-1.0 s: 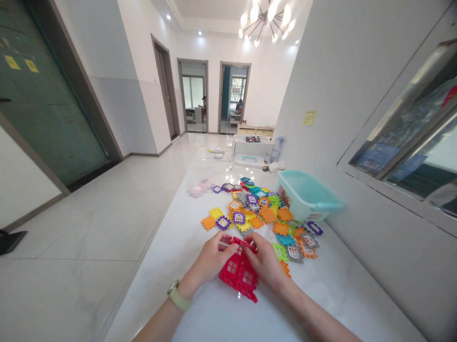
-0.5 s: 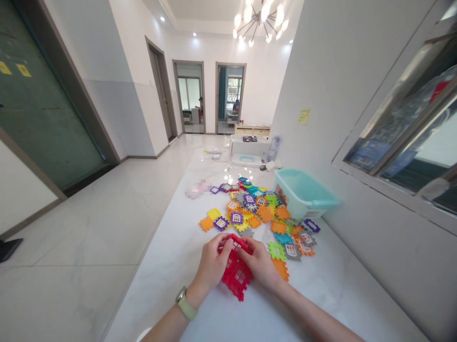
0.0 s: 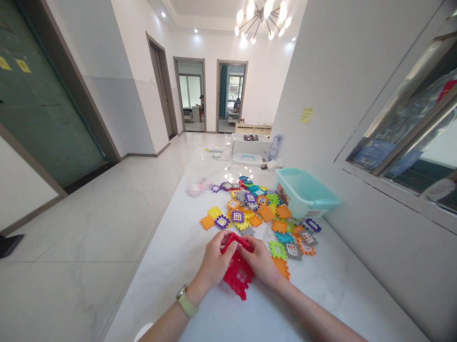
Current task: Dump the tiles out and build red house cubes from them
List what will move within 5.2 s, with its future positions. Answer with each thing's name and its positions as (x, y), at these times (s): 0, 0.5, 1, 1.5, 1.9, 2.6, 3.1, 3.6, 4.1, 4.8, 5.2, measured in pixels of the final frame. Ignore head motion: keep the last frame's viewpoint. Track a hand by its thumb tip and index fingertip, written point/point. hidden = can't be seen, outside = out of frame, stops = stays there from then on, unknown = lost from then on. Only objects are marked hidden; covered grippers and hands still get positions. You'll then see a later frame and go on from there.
red tile house assembly: (238, 268) (235, 262) (234, 270) (232, 275) (230, 266) (233, 267) (234, 267) (234, 268) (234, 268) (234, 272) (232, 273)
red square window tile: hidden hidden (241, 183) (247, 196) (253, 211) (243, 244) (241, 244) (240, 244) (240, 247) stops
left hand: (235, 240)/(236, 235) (230, 250)/(236, 233) (227, 251)/(238, 243) (225, 248)/(234, 241) (225, 246)/(232, 236) (231, 245)/(236, 240) (229, 245)/(236, 240) (230, 245)/(237, 240) (230, 246)/(239, 242) (229, 247)/(240, 245) (230, 246)/(240, 247)
right hand: (236, 243)/(234, 245) (249, 205)/(246, 201) (240, 185)/(243, 184) (244, 191)/(248, 192) (254, 210)/(252, 215) (244, 246)/(242, 251) (243, 246)/(242, 250) (244, 247)/(241, 249) (247, 256)/(243, 255) (236, 254)/(242, 256) (235, 253)/(244, 257)

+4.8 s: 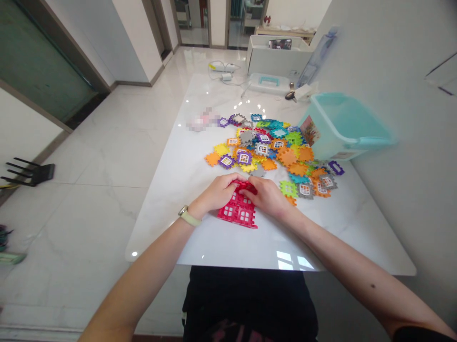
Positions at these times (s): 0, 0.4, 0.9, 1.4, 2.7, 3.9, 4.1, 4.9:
left hand: (236, 184)/(248, 183) (237, 184)/(248, 185) (235, 183)/(245, 186) (230, 183)/(240, 180) (230, 175)/(227, 185) (233, 193)/(245, 180) (234, 192)/(248, 180) (236, 191)/(250, 184)
right hand: (243, 190)/(249, 192) (242, 190)/(251, 194) (254, 196)/(247, 186) (261, 213)/(255, 198) (263, 206)/(252, 186) (253, 183)/(251, 177) (253, 184)/(252, 178) (250, 186)/(258, 195)

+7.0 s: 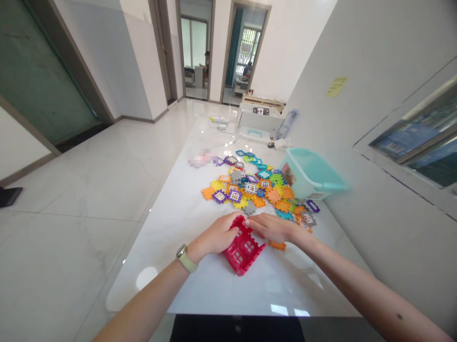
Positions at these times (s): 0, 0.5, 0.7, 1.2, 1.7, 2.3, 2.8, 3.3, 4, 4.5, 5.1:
red tile house assembly: (243, 248) (236, 254) (235, 252) (232, 244) (234, 245) (233, 246) (233, 246) (234, 246) (233, 244) (229, 241) (231, 245)
red triangular tile: hidden (260, 170) (260, 175) (260, 206) (258, 222) (260, 244) stops
red square window tile: hidden hidden hidden hidden hidden hidden (266, 173) (263, 177) (251, 220) (256, 218) (247, 227)
left hand: (238, 229)/(249, 222) (231, 227)/(240, 223) (232, 224)/(239, 222) (228, 225)/(240, 215) (232, 225)/(240, 212) (234, 226)/(241, 214) (234, 225)/(241, 214) (234, 225)/(241, 215) (226, 224)/(238, 214) (226, 222)/(234, 207) (234, 235)/(234, 213)
right hand: (247, 219)/(253, 232) (259, 177)/(259, 172) (261, 176)/(261, 174) (255, 204)/(259, 206) (257, 219)/(254, 221) (268, 178)/(261, 173) (267, 179)/(264, 177) (258, 174)/(257, 168) (252, 226)/(247, 221) (260, 221)/(253, 217) (248, 229)/(256, 239)

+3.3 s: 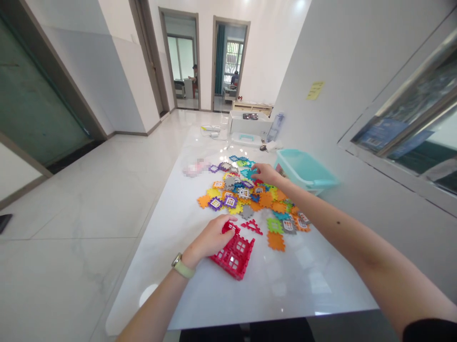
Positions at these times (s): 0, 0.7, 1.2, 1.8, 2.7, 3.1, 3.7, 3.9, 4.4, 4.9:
red tile house assembly: (233, 253) (233, 250) (228, 249) (232, 253) (233, 253) (233, 254) (234, 254) (234, 253) (225, 253) (222, 256)
red square window tile: (257, 181) (248, 224) (253, 222) (245, 232) (243, 235) (242, 235) (242, 236) (242, 237) (237, 234) hidden
left hand: (231, 231)/(238, 220) (224, 232)/(235, 219) (224, 229)/(230, 213) (233, 241)/(231, 219) (231, 238)/(230, 225) (232, 241)/(230, 225) (231, 237)/(230, 224) (234, 235)/(231, 225) (229, 233)/(232, 232) (229, 234)/(232, 239)
right hand: (252, 177)/(251, 173) (250, 230)/(244, 226) (257, 225)/(250, 221) (245, 234)/(254, 243) (245, 233)/(258, 244) (245, 234)/(259, 244) (244, 235)/(257, 247) (245, 234)/(255, 248) (247, 234)/(243, 240) (247, 249)/(241, 248)

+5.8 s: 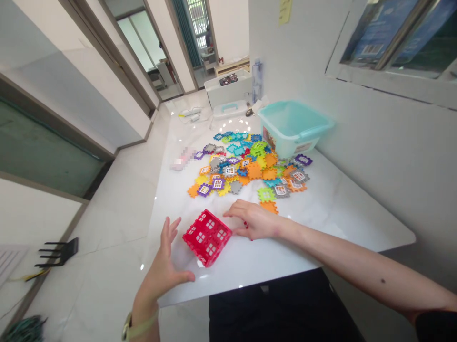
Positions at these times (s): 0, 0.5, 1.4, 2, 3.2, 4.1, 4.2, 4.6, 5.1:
red tile house assembly: (207, 237) (215, 203) (223, 185) (230, 185) (237, 190) (235, 194) (235, 194) (238, 193) (218, 197)
left hand: (197, 266)/(171, 215) (210, 220)/(192, 191) (216, 182)/(216, 174) (208, 182)/(238, 182) (229, 190)/(224, 180) (221, 191)/(222, 183) (224, 194)/(223, 186) (226, 195)/(223, 187) (216, 207)/(204, 183)
right hand: (233, 235)/(222, 218) (232, 201)/(222, 192) (238, 191)/(235, 172) (242, 191)/(238, 168) (247, 179)/(240, 176) (249, 190)/(243, 169) unknown

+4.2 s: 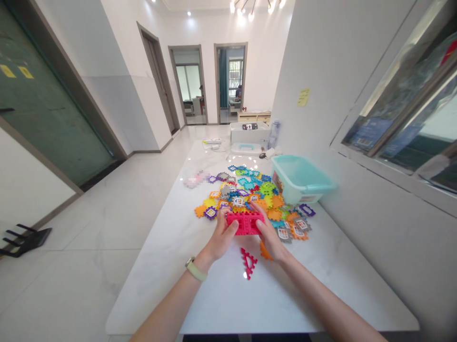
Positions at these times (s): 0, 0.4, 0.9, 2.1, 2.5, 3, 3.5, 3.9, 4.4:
red tile house assembly: (243, 223) (247, 223) (230, 222) (241, 248) (241, 250) (241, 250) (241, 249) (241, 252) (243, 264)
red triangular tile: (248, 262) (248, 262) (248, 262) (255, 218) (248, 223) (250, 225) (251, 226) (250, 222) (247, 232)
left hand: (235, 220)/(232, 213) (237, 222)/(233, 214) (227, 230)/(219, 205) (234, 240)/(233, 215) (233, 240)/(235, 217) (234, 239)/(236, 219) (233, 241)/(239, 228) (233, 241)/(238, 229) (240, 248)/(241, 225)

